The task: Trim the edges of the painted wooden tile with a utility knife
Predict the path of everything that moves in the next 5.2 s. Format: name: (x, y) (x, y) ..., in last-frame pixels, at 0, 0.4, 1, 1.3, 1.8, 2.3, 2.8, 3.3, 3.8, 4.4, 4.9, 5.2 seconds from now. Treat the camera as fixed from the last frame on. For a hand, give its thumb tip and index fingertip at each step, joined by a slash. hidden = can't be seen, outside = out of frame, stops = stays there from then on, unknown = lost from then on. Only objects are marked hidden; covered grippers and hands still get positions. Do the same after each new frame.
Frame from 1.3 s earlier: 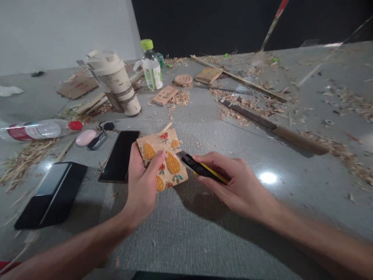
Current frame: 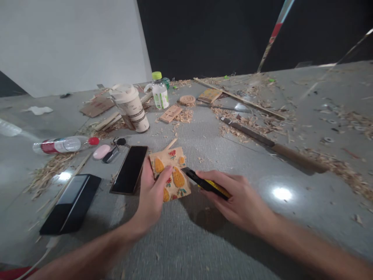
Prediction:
yellow and black utility knife: (213, 187) (213, 189) (211, 196) (212, 197) (213, 187) (213, 188) (213, 187) (213, 189) (211, 191) (212, 194) (212, 192) (213, 189)
right hand: (205, 189)/(194, 177) (204, 191)/(193, 179) (195, 195)/(189, 184) (199, 192)/(193, 181) (203, 191)/(195, 178) (206, 190)/(197, 178) (206, 190)/(197, 177) (207, 192)/(195, 179) (206, 194)/(194, 182) (200, 197)/(193, 186) (201, 194)/(193, 182) (206, 192)/(196, 180)

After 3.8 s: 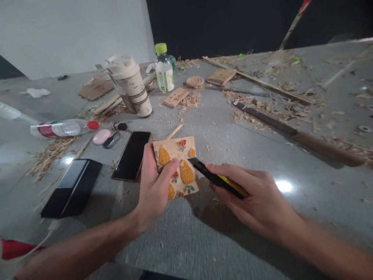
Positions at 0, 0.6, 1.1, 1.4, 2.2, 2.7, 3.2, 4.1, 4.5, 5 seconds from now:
right hand: (217, 185)/(203, 171) (210, 188)/(202, 176) (211, 186)/(203, 171) (217, 183)/(207, 169) (208, 189)/(199, 174) (219, 183)/(208, 169) (209, 188)/(202, 171) (216, 181)/(208, 166) (217, 184)/(207, 168) (219, 185)/(206, 168)

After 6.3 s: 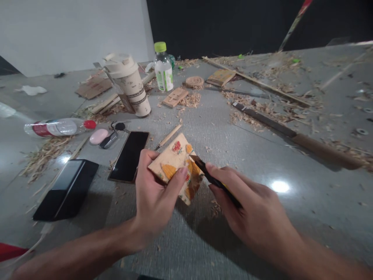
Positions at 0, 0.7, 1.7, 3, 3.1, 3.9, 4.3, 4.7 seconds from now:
painted wooden tile: (177, 166) (177, 169) (175, 165) (182, 167) (184, 166) (188, 178) stops
yellow and black utility knife: (221, 185) (228, 186) (228, 176) (231, 172) (231, 171) (225, 178) stops
left hand: (187, 165)/(167, 168) (186, 164)/(165, 165) (182, 159)/(162, 159) (189, 161)/(171, 155) (191, 164)/(175, 148) (199, 175)/(185, 163) (200, 174)/(183, 163) (198, 173)/(182, 166)
right hand: (218, 187)/(202, 171) (214, 184)/(202, 173) (233, 178)/(207, 169) (222, 175)/(216, 163) (223, 172)/(216, 162) (217, 179)/(210, 170) (215, 179)/(210, 170) (213, 179)/(208, 170)

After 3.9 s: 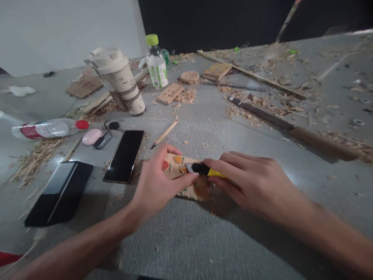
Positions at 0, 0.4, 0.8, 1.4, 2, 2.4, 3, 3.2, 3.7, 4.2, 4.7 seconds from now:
painted wooden tile: (184, 176) (183, 175) (182, 176) (184, 176) (186, 179) (183, 176) (184, 176) (186, 176) (188, 180) (190, 183) (191, 185)
left hand: (195, 172)/(181, 161) (197, 172)/(179, 161) (194, 170)/(177, 164) (196, 172)/(179, 161) (200, 175)/(181, 164) (198, 172)/(179, 163) (193, 172)/(177, 162) (195, 174)/(179, 162) (200, 178)/(182, 164) (202, 183)/(185, 167) (201, 183)/(185, 168)

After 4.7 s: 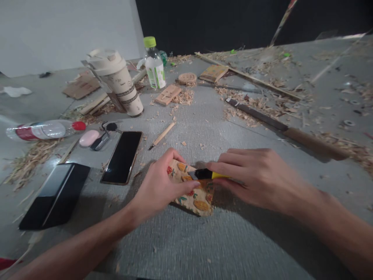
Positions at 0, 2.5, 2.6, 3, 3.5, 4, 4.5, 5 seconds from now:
painted wooden tile: (189, 185) hidden (149, 131) (165, 145) (177, 158) (180, 159) (190, 165) (189, 167)
yellow and black utility knife: (223, 176) (274, 95) (306, 60) (226, 135) (236, 142) (233, 147) (231, 154) (228, 154)
right hand: (217, 176)/(207, 172) (264, 92)/(263, 89) (302, 51)/(300, 49) (216, 137)/(221, 127) (225, 145)/(225, 135) (223, 150)/(220, 140) (221, 158)/(215, 147) (217, 158)/(212, 146)

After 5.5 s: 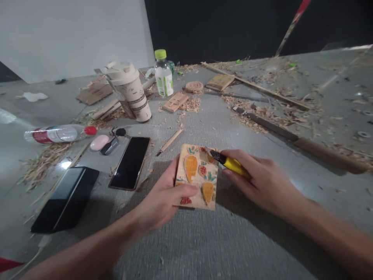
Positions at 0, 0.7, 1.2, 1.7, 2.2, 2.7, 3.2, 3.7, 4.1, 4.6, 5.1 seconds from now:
painted wooden tile: (196, 176) (195, 178) (196, 177) (195, 175) (196, 176) (194, 174) (191, 171) (190, 174) stops
yellow and black utility knife: (234, 166) (223, 192) (221, 192) (219, 188) (221, 191) (219, 187) (224, 182) (232, 172) (238, 163) stops
left hand: (205, 188)/(199, 154) (220, 209)/(215, 177) (217, 206)/(214, 175) (213, 195)/(209, 173) (216, 202)/(211, 174) (212, 193)/(206, 175) (212, 187)/(204, 170) (191, 168)/(193, 166) (192, 167)/(198, 163) (189, 165)/(200, 160) (189, 166)/(198, 160)
right hand: (224, 169)/(219, 158) (210, 202)/(223, 198) (215, 196)/(221, 199) (215, 190)/(221, 195) (216, 196)/(223, 199) (212, 190)/(218, 191) (217, 187)/(220, 185) (225, 177)/(228, 177) (229, 165)/(232, 169) stops

